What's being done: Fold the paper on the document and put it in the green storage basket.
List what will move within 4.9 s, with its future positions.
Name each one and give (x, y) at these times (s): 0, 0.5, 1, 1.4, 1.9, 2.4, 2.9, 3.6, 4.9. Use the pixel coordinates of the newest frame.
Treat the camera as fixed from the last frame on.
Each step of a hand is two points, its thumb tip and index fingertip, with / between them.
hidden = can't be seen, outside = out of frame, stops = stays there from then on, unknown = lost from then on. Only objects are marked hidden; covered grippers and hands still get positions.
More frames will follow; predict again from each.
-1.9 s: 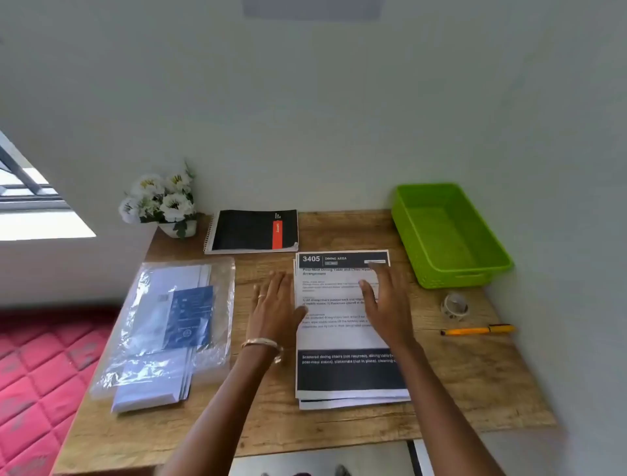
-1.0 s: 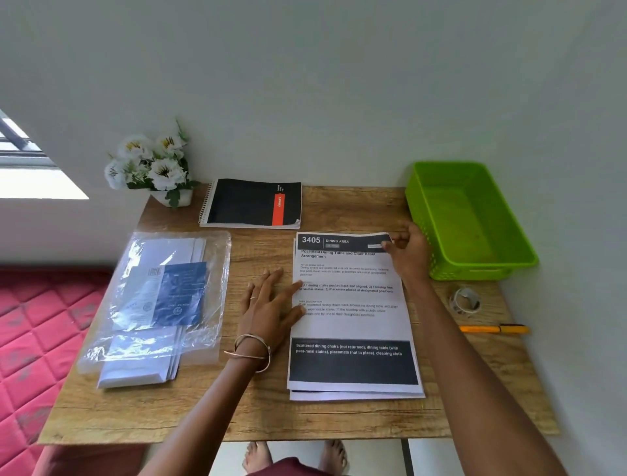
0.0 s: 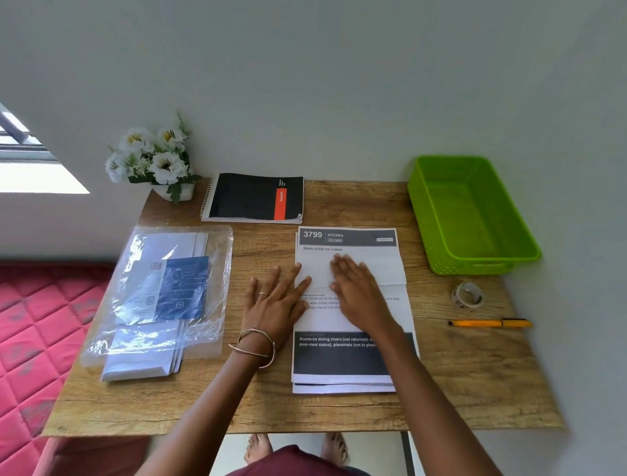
printed paper sheet: (351, 329) (352, 333) (352, 337) (350, 318) (345, 315) (350, 315) (350, 316) (348, 314) (355, 328)
left hand: (303, 301)/(308, 273) (305, 301)/(306, 278) (302, 303)/(306, 277) (297, 290)/(304, 276) (313, 325)/(303, 277) (314, 329)/(312, 285) (317, 348)/(311, 286) (301, 307)/(290, 308) (301, 309)/(304, 307)
right hand: (332, 280)/(334, 256) (372, 292)/(379, 266) (356, 385)/(351, 343) (372, 329)/(368, 320) (334, 328)/(354, 297) (395, 342)/(381, 321) (391, 325)/(378, 312) (364, 310)/(365, 291) (401, 302)/(399, 301)

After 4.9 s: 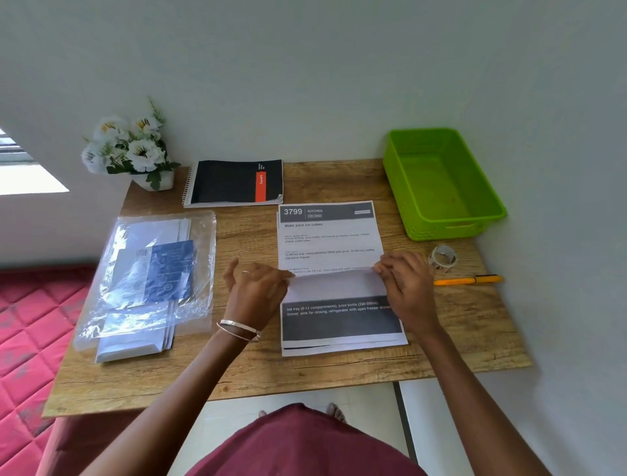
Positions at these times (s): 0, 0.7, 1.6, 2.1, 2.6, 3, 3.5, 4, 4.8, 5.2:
printed paper sheet: (333, 286) (332, 288) (316, 290) (319, 296) stops
white envelope: hidden hidden hidden (126, 294) (125, 295) (63, 314) (175, 277) (219, 294) (224, 307) (221, 301)
left hand: (285, 278)/(288, 278) (283, 302)/(278, 284) (239, 320)/(244, 305) (105, 365)/(111, 346) (114, 357)/(99, 326) (118, 347)/(108, 332) (65, 292)/(86, 277) (215, 291)/(221, 287) (206, 269)/(208, 285) (207, 262)/(213, 272)
right hand: (378, 264)/(377, 264) (376, 282)/(380, 268) (326, 293)/(321, 287) (149, 355)/(151, 338) (143, 349)/(145, 345) (102, 292)/(99, 270) (237, 227)/(228, 202) (273, 258)/(284, 246) (303, 287)/(295, 270) (294, 280)/(289, 266)

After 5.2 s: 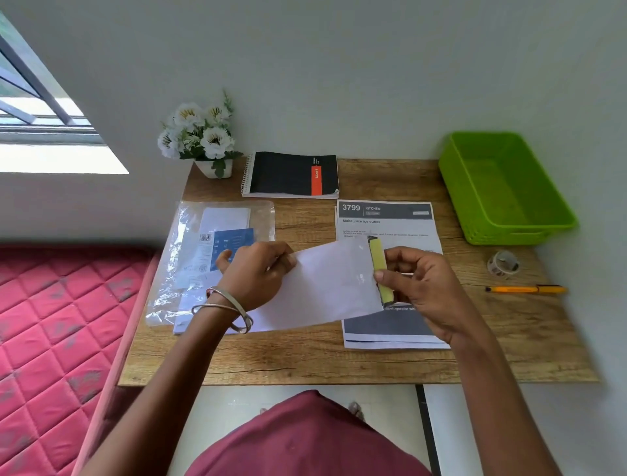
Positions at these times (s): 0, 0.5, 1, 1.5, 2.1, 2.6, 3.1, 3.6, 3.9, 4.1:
printed paper sheet: (384, 293) (384, 293) (384, 293) (384, 293) (392, 288) (398, 285) (399, 278) (441, 245) (413, 264) (412, 268)
white envelope: (302, 289) (301, 287) (305, 290) (319, 296) (324, 299) (314, 293) (315, 285) (290, 291) (284, 292) (279, 294)
left hand: (288, 250)/(294, 260) (288, 249)/(298, 255) (293, 252)/(312, 247) (333, 339)/(327, 248) (353, 339)/(349, 251) (342, 314)/(333, 254) (340, 308)/(326, 246) (328, 302)/(309, 243) stops
right hand: (375, 274)/(369, 260) (372, 284)/(364, 260) (369, 280)/(363, 258) (369, 288)/(364, 269) (380, 294)/(373, 284) (421, 282)/(445, 281) (432, 282)/(440, 278) (490, 266)/(501, 254) (460, 275)/(467, 265) (458, 274)/(465, 262)

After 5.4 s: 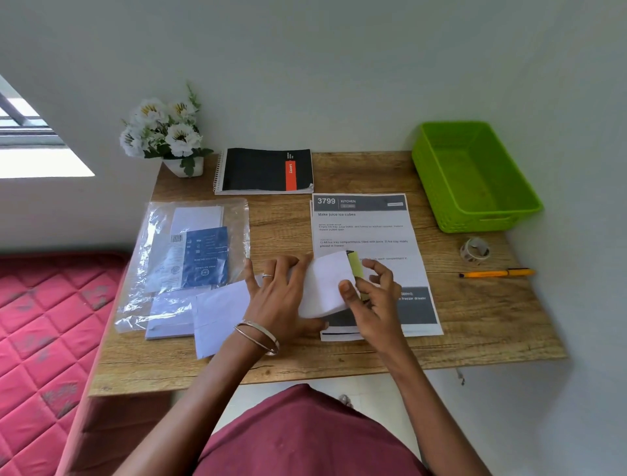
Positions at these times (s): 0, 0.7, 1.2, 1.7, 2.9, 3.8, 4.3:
white envelope: (279, 299) (300, 312) (293, 326) (291, 318) (344, 252) (347, 275) (355, 278)
left hand: (328, 321)/(307, 251) (316, 271)/(311, 248) (325, 243)/(325, 250) (315, 229)/(316, 231) (274, 252)/(274, 247) (288, 298)/(302, 275) (332, 281)/(333, 262)
right hand: (338, 282)/(335, 284) (363, 276)/(378, 259) (345, 271)/(355, 253) (354, 257)/(356, 244) (409, 261)/(409, 252) (391, 276)/(393, 265) (425, 266)/(427, 256)

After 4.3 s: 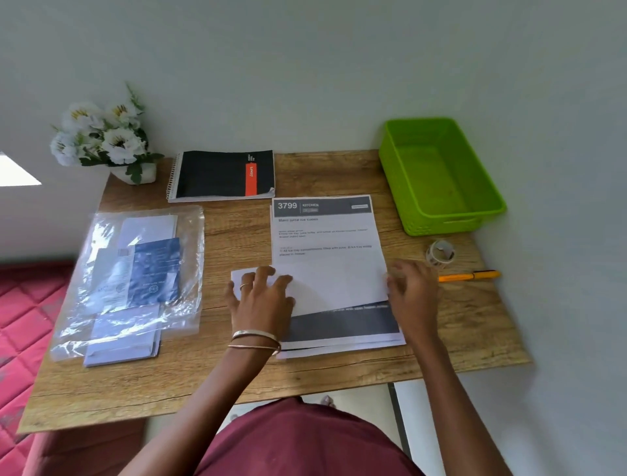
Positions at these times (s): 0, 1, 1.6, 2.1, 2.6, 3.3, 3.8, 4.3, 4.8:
small tape roll: (440, 253) (379, 265) (349, 271) (357, 281) (373, 289) (424, 310) (432, 298) stops
small piece of patterned tape: hidden hidden hidden hidden (335, 288) (342, 285) (355, 281) (367, 260) (367, 261)
left hand: (289, 293)/(291, 273) (372, 277)/(371, 262) (339, 271)/(337, 276) (351, 279)/(348, 274) (333, 284)/(333, 290) (337, 288)/(337, 291) (345, 298)/(344, 303) (347, 257)/(345, 253) (356, 262)/(352, 256)
right hand: (387, 273)/(390, 262) (382, 279)/(385, 266) (343, 286)/(342, 272) (350, 287)/(347, 280) (370, 294)/(367, 290) (393, 288)/(396, 285) (360, 277)/(366, 271) (371, 254)/(370, 249) (367, 260)/(363, 256)

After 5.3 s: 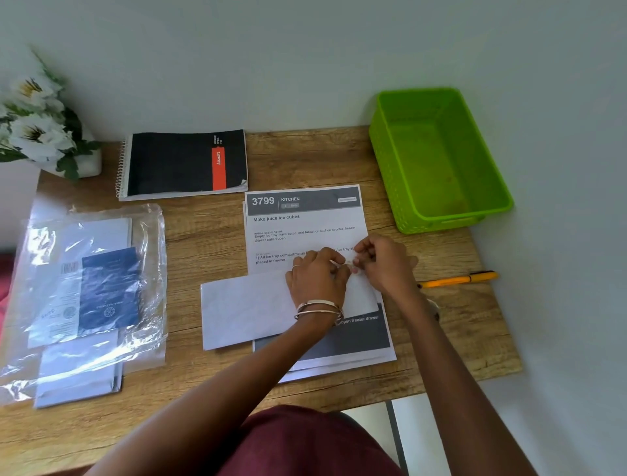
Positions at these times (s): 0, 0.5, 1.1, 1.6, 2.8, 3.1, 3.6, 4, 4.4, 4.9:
white envelope: (284, 304) (284, 304) (284, 304) (284, 304) (291, 298) (290, 294) (286, 271) (326, 247) (475, 166) (448, 177)
small piece of patterned tape: (353, 266) (353, 265) (356, 265) (353, 264) (354, 267) (354, 267) (368, 258) (424, 253) (525, 210) (491, 204)
left hand: (346, 263)/(340, 259) (349, 264)/(344, 258) (353, 268)/(347, 259) (345, 278)/(342, 255) (286, 287)/(278, 261) (243, 310)/(201, 276) (205, 255)/(203, 251) (243, 200)/(235, 188) (310, 174)/(308, 169) (308, 211)/(312, 211)
right hand: (357, 258)/(355, 249) (352, 253)/(366, 233) (356, 266)/(369, 232) (346, 265)/(366, 229) (350, 291)/(374, 263) (348, 293)/(376, 268) (357, 267)/(362, 274) (418, 269)/(413, 261) (517, 218)/(519, 210) (494, 207)/(492, 218)

